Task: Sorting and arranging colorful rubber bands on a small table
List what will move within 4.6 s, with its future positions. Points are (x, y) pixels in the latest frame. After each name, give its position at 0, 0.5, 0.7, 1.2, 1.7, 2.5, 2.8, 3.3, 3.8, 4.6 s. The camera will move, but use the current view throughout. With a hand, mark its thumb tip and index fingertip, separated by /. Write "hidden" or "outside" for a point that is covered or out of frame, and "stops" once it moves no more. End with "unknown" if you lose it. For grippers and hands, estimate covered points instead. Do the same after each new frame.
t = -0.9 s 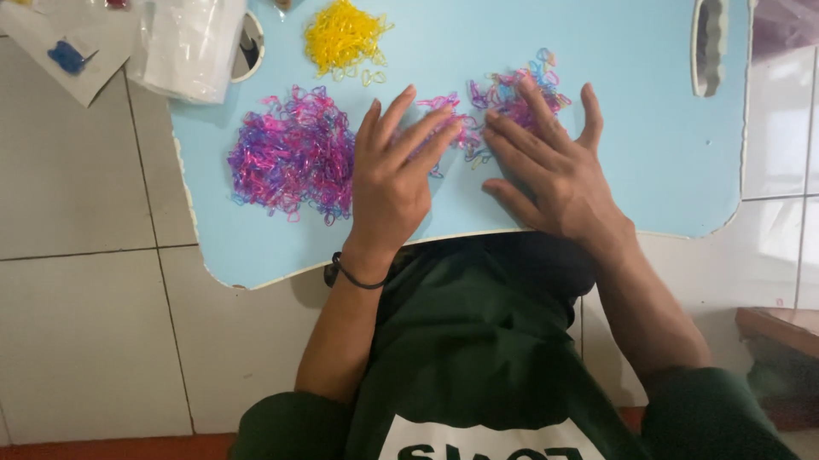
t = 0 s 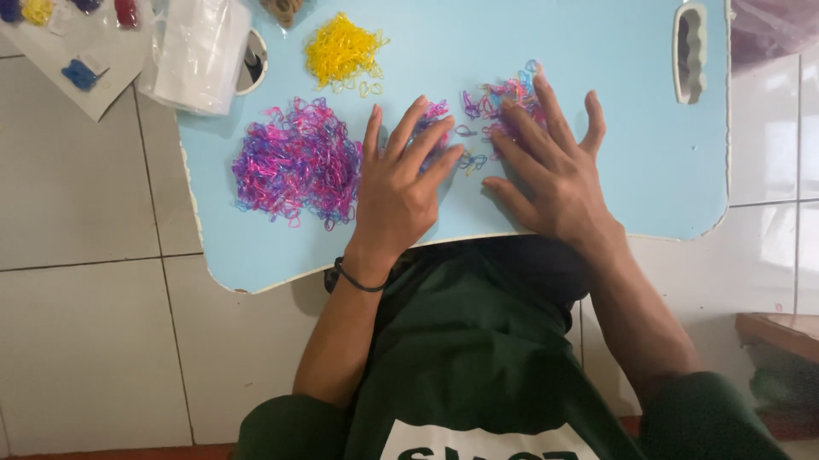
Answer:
small clump of pink and purple rubber bands: (433, 130) (432, 129) (432, 129) (431, 129) (440, 130) (422, 149) (408, 157) (386, 169) (402, 158) hidden
single yellow rubber band: hidden (461, 154) (461, 154) (461, 154) (482, 158) (474, 167) (474, 167) (459, 152) (444, 138) (457, 124)
left hand: (433, 155)/(458, 153) (424, 155)/(453, 150) (429, 157)/(455, 149) (420, 159)/(453, 149) (438, 171)/(477, 140) (454, 159)/(456, 138) (438, 154)/(443, 133) (461, 172)/(485, 161) (452, 177)/(465, 167) (424, 166)/(445, 149)
right hand: (484, 176)/(496, 140) (477, 192)/(476, 153) (475, 198)/(467, 150) (471, 211)/(458, 166) (486, 184)/(490, 154) (491, 179)/(497, 141) (497, 166)/(502, 138) (513, 155)/(514, 134) (517, 151)/(518, 130) (514, 153)/(520, 129)

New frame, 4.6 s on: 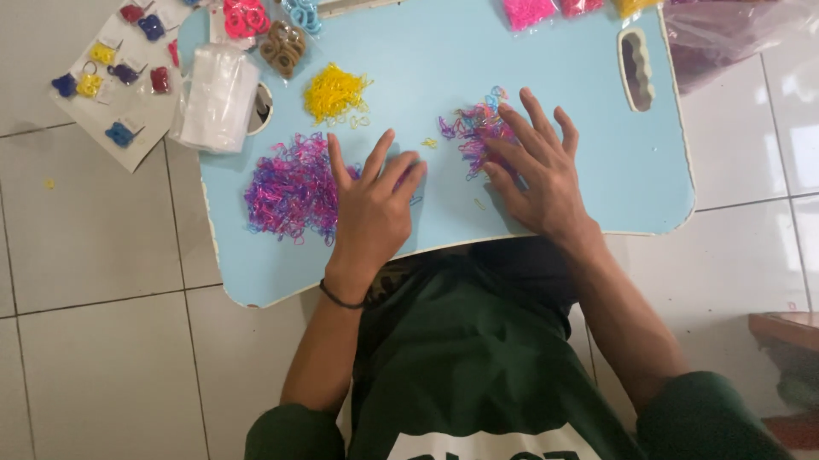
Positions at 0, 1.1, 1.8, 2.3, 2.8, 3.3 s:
pile of mixed-color rubber bands: (480, 132) (480, 132) (480, 132) (493, 135) (441, 158) (435, 151)
left hand: (405, 180)/(423, 165) (417, 171)/(443, 152) (349, 126)/(370, 95) (518, 176)/(526, 138) (465, 218)/(463, 157) (436, 213)/(433, 170)
right hand: (481, 163)/(485, 143) (488, 159)/(490, 140) (506, 152)/(503, 134) (535, 133)/(533, 110) (485, 169)/(484, 134) (465, 188)/(455, 168)

